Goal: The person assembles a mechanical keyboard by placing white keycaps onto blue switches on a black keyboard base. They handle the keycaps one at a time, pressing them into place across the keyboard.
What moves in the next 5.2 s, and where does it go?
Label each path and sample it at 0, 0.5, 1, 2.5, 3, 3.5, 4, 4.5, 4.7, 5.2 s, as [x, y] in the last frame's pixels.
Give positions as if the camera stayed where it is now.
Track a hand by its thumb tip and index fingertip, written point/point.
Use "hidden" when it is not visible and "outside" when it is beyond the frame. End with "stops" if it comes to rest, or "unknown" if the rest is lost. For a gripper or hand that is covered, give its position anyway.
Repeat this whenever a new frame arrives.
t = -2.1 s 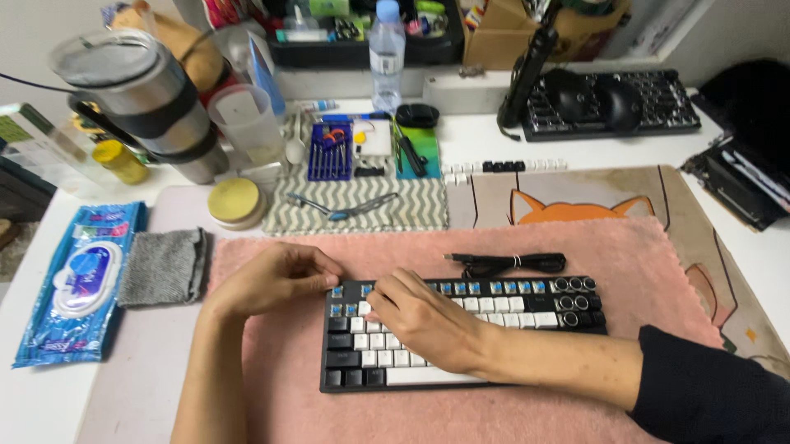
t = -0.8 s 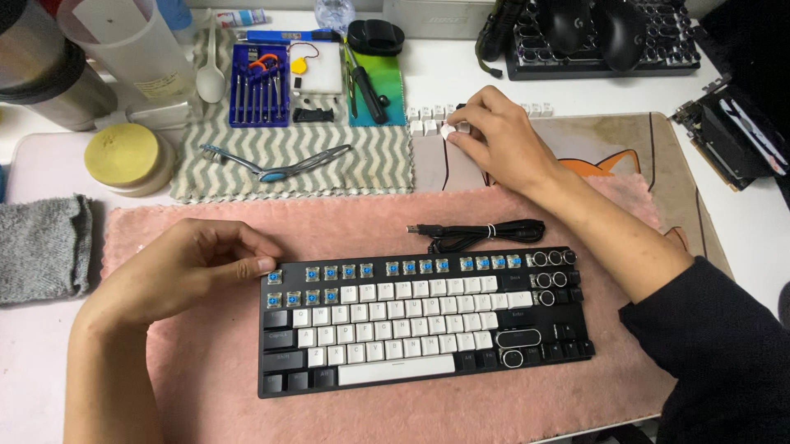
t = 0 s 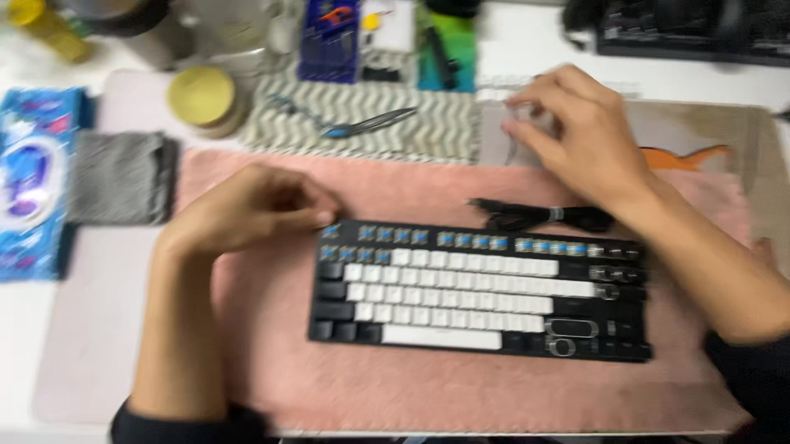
white keycap: [401, 258] [405, 251] [402, 247] [555, 97] stops
white keycap: [420, 259] [420, 259] hidden [436, 227] [445, 226] [581, 104] [569, 95] stops
white keycap: [438, 260] [438, 260] [438, 260] [438, 260] [438, 260] [438, 260] [444, 258] [441, 253] [439, 223] [450, 233]
left hand: [328, 221]/[336, 221] [334, 191]/[331, 219] [372, 205]/[374, 214] [438, 243]/[431, 227] [454, 248]/[431, 227] [459, 279]/[456, 246] [461, 267]/[446, 248] [462, 254]/[432, 246] [453, 236]/[435, 214] [463, 248]/[454, 190]
right hand: [507, 123]/[508, 103] [403, 268]/[399, 237] [398, 255]/[405, 249] [514, 149]/[507, 133] [468, 246]/[456, 226] [579, 113]/[581, 101] [564, 107]/[571, 81] [545, 124]/[551, 111] [505, 230]/[506, 192] [473, 242]/[467, 216]

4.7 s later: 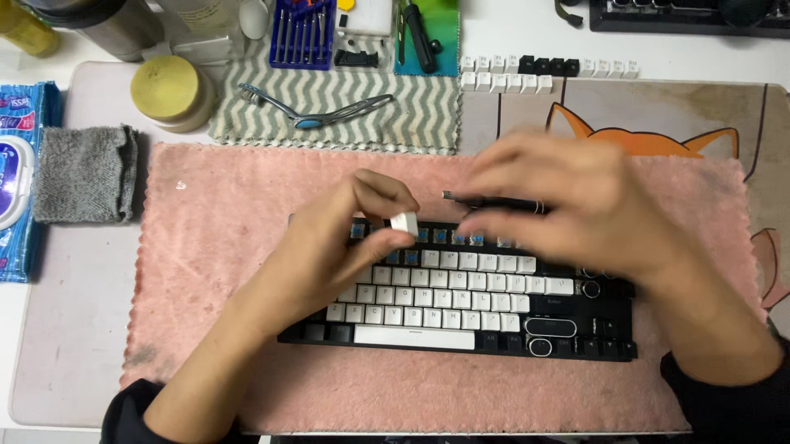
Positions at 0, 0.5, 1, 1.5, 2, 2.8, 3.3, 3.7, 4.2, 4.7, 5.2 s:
white keycap: [404, 223] [417, 234] [568, 106] [558, 86] stops
white keycap: [430, 259] [430, 259] [430, 259] [432, 259] [432, 258] [451, 214] [589, 86] [575, 86] stops
white keycap: [449, 260] [449, 260] [449, 260] [449, 260] [449, 260] [449, 260] [449, 260] [449, 261] [450, 259] [443, 237] [445, 236]
left hand: [409, 241]/[391, 218] [421, 253]/[412, 191] [437, 279]/[434, 249] [437, 271]/[425, 251] [442, 269]/[413, 256] [440, 266]/[431, 219] [444, 282]/[440, 254] [455, 285]/[450, 252] [461, 267]/[438, 253] [448, 253]/[434, 235] [446, 243]/[441, 232]
right hand: [463, 234]/[462, 194] [428, 248]/[420, 221] [570, 117]/[573, 98] [560, 95]/[563, 71] [558, 82]/[567, 53] [458, 223]/[436, 206] [590, 95]/[590, 80] [575, 95]/[571, 73] [578, 90]/[574, 67] [481, 222]/[470, 198] [452, 256]/[431, 221]

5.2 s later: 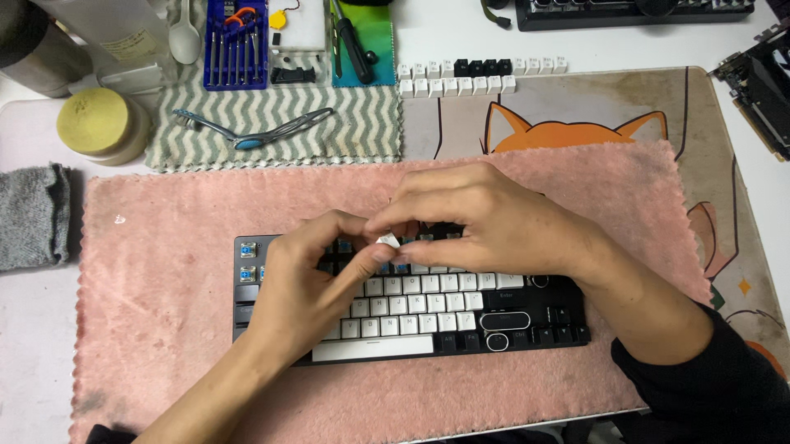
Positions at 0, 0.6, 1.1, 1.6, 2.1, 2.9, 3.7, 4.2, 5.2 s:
white keycap: [388, 242] [535, 65] [525, 82] [523, 82] hidden hidden [524, 79] stops
white keycap: [420, 268] [420, 268] [420, 268] [420, 263] [417, 258] [491, 145] [540, 80] stops
white keycap: [438, 269] [438, 269] [438, 269] [438, 269] [438, 269] [438, 269] [438, 269] [442, 260] [498, 145]
left hand: [390, 249]/[386, 238] [416, 290]/[411, 258] [423, 285]/[415, 256] [425, 277]/[413, 256] [418, 264]/[401, 273] [455, 201]/[451, 197] [445, 291]/[436, 252] [447, 269]/[435, 253] [451, 182]/[425, 134]
right hand: [393, 261]/[366, 228] [530, 69]/[534, 53] [524, 88]/[524, 64] [533, 78]/[522, 58] [498, 107]/[490, 85] [508, 158]/[470, 129] [540, 90]/[536, 69] [552, 72]/[549, 54] [500, 153]/[480, 131]

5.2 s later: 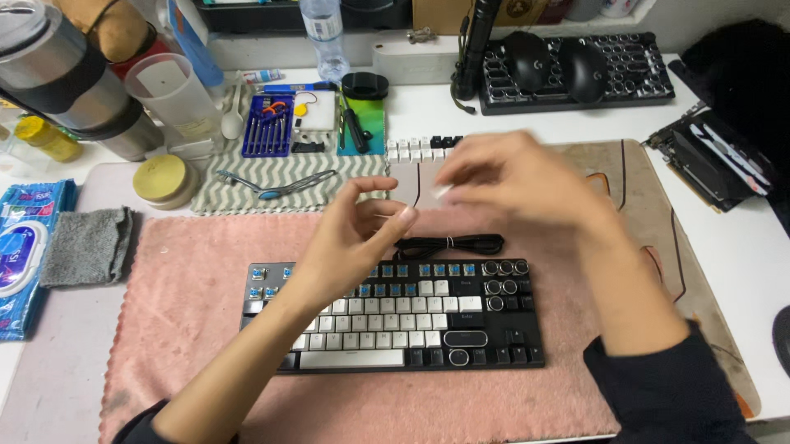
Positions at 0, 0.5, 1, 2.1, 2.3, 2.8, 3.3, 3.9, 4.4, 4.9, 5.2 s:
white keycap: [442, 192] [510, 154] stops
white keycap: [426, 287] [426, 287] [426, 287] [425, 287] [424, 287] [426, 286] [411, 273] [503, 160] [548, 155] [522, 149] [519, 152]
left hand: [410, 219]/[395, 187] [174, 340]/[151, 294] [174, 440]/[89, 373] [423, 307]/[421, 280] [424, 296]/[421, 282] [429, 291]/[413, 281] [418, 284]/[408, 268] [434, 304]/[432, 267] [439, 299]/[441, 277] [433, 297]/[434, 282] [430, 296]/[431, 281]
right hand: [447, 199]/[433, 184] [511, 162]/[506, 148] [499, 152]/[494, 132] [458, 269]/[452, 265] [448, 303]/[444, 290] [444, 291]/[438, 276] [424, 288]/[418, 278] [505, 174]/[498, 152] [547, 162]/[545, 148] [527, 156]/[524, 140] [499, 197]/[490, 188]

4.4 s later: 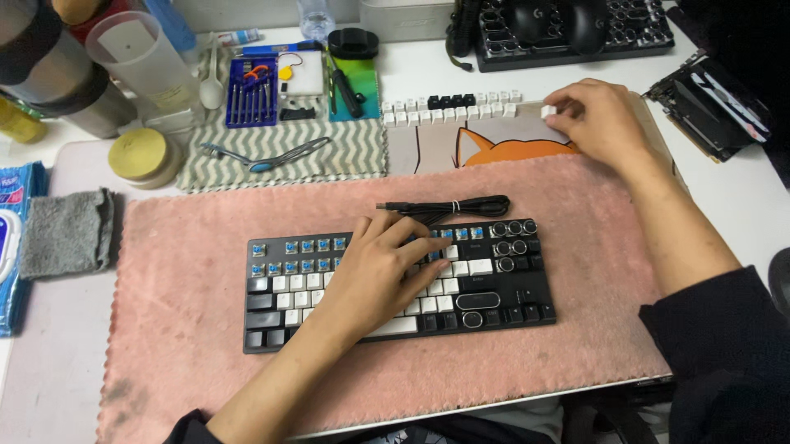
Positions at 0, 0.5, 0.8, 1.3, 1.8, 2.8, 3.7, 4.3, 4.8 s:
white keycap: [548, 112] [522, 108] stops
white keycap: [452, 252] [452, 252] [452, 252] [451, 254] [485, 184] hidden [533, 107] stops
wide black keycap: [475, 249] [475, 249] [475, 249] [475, 249] [475, 249] [475, 249] [475, 249] [469, 253] [574, 123]
left hand: [449, 265]/[449, 243] [442, 263]/[442, 248] [440, 262]/[439, 248] [434, 259]/[435, 249] [433, 257]/[435, 250] [431, 256]/[431, 251] [432, 258]/[433, 252] [430, 261]/[430, 253] [457, 284]/[457, 262]
right hand: [547, 120]/[545, 105] [527, 115]/[523, 97] [502, 158]/[493, 148] [456, 265]/[468, 255] [490, 197]/[507, 191] [516, 150]/[510, 142] [479, 263]/[477, 250] [479, 262]/[468, 244] [580, 129]/[579, 119]

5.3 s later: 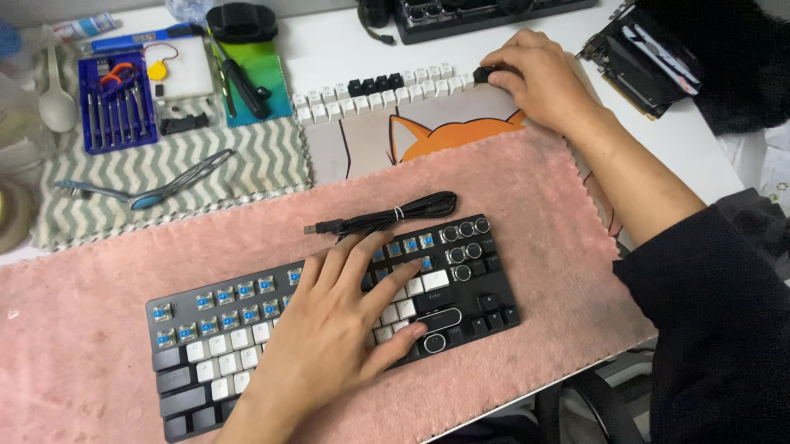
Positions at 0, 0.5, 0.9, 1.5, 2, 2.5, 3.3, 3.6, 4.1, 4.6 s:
round black silver-rimmed keycap: [449, 233] [449, 233] [449, 233] [440, 236] [478, 38] [457, 66] stops
left hand: [425, 326]/[417, 263] [421, 323]/[409, 263] [425, 331]/[417, 260] [455, 359]/[448, 275] [453, 360]/[451, 275] [454, 357]/[450, 274] stops
right hand: [492, 74]/[482, 63] [489, 76]/[473, 60] [467, 224]/[447, 207] [462, 232]/[461, 241] [474, 49]/[478, 39] [455, 67]/[457, 62] [473, 244]/[458, 232] [470, 243]/[458, 223] [469, 234]/[454, 218] [495, 117]/[488, 99]

